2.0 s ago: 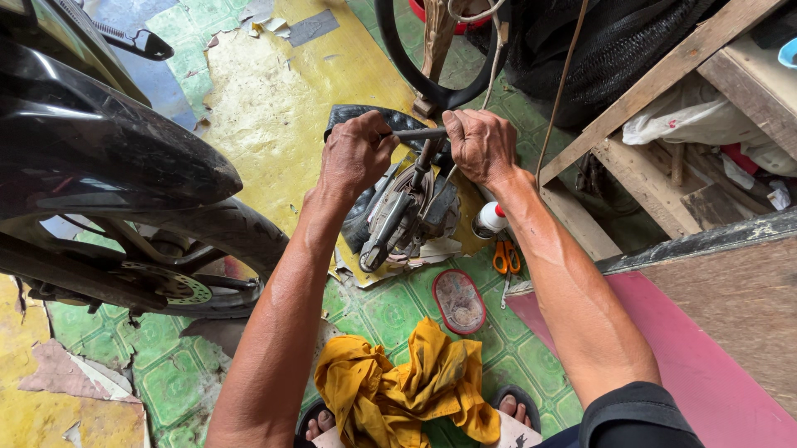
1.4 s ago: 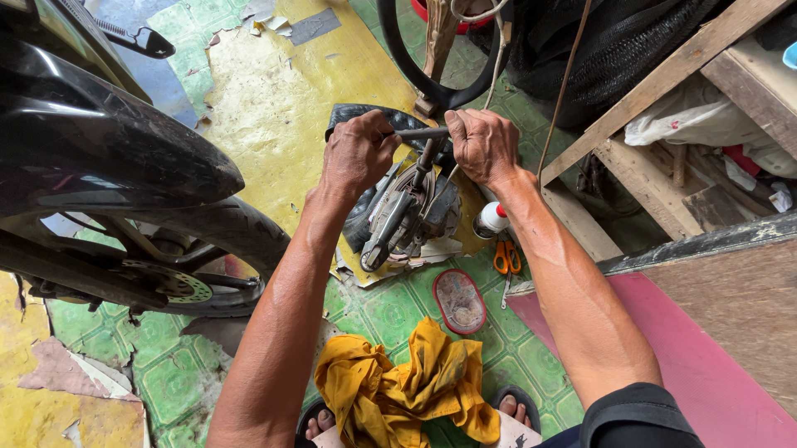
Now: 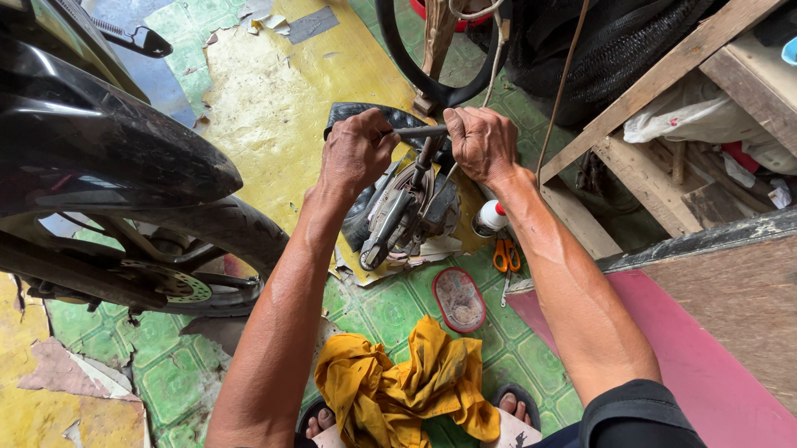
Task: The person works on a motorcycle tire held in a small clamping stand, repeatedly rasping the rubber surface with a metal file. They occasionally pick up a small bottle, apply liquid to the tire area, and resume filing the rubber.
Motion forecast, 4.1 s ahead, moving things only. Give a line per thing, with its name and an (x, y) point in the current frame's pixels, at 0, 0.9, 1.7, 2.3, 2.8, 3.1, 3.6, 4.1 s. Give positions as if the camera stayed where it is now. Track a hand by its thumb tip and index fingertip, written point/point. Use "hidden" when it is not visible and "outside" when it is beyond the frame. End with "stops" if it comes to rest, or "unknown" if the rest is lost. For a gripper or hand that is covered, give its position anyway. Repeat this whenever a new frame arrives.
left hand: (395, 139)/(388, 134) (397, 142)/(389, 137) (396, 144)/(389, 137) (394, 145)/(386, 139) (394, 144)/(386, 138) (393, 144)/(385, 139) (385, 145)/(377, 140) (372, 147)/(366, 141)
right hand: (448, 109)/(458, 129) (450, 112)/(460, 132) (449, 113)/(460, 133) (447, 115)/(456, 135) (446, 115)/(456, 134) (445, 116)/(454, 134) (476, 105)/(492, 99) (495, 191)/(542, 186)

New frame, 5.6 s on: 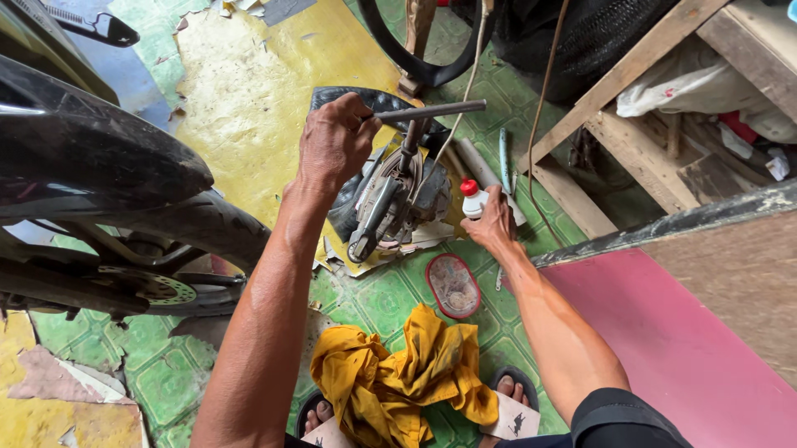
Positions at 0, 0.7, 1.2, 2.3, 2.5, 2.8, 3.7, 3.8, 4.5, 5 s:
white squeeze bottle with red cap: (476, 204) (472, 188) (469, 172) (475, 183) (474, 182) (468, 176) (478, 183) (479, 184) (479, 181) (472, 189)
right hand: (459, 215)/(486, 181) (477, 195)/(475, 167) (474, 191)/(472, 149) (477, 202)/(483, 169) (476, 195)/(483, 163) (470, 197)/(475, 162) (466, 197)/(493, 167) (468, 196)/(496, 168) (456, 186)/(493, 164) (452, 199)/(483, 169)

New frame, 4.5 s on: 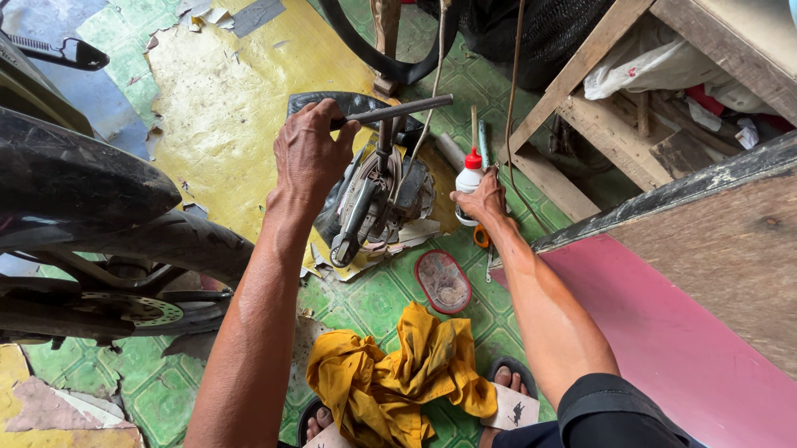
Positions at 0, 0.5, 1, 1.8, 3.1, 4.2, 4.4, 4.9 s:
white squeeze bottle with red cap: (470, 184) (464, 193) (459, 198) stops
right hand: (447, 191)/(483, 164) (444, 204)/(473, 169) (448, 208)/(473, 194) (400, 92)/(411, 100) (375, 124)/(405, 115) (377, 126)/(407, 116) (379, 123)/(404, 116) (392, 110)/(402, 114)

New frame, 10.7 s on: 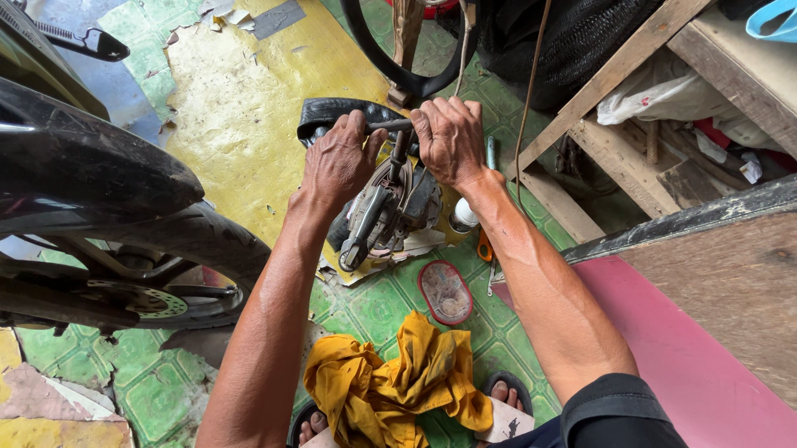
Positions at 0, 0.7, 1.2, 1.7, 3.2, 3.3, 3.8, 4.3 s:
right hand: (412, 110)/(423, 124) (413, 110)/(423, 123) (413, 110)/(423, 122) (414, 110)/(424, 124) (414, 110)/(423, 123) (415, 111)/(424, 123) (515, 92)/(503, 92) (503, 200)/(505, 192)

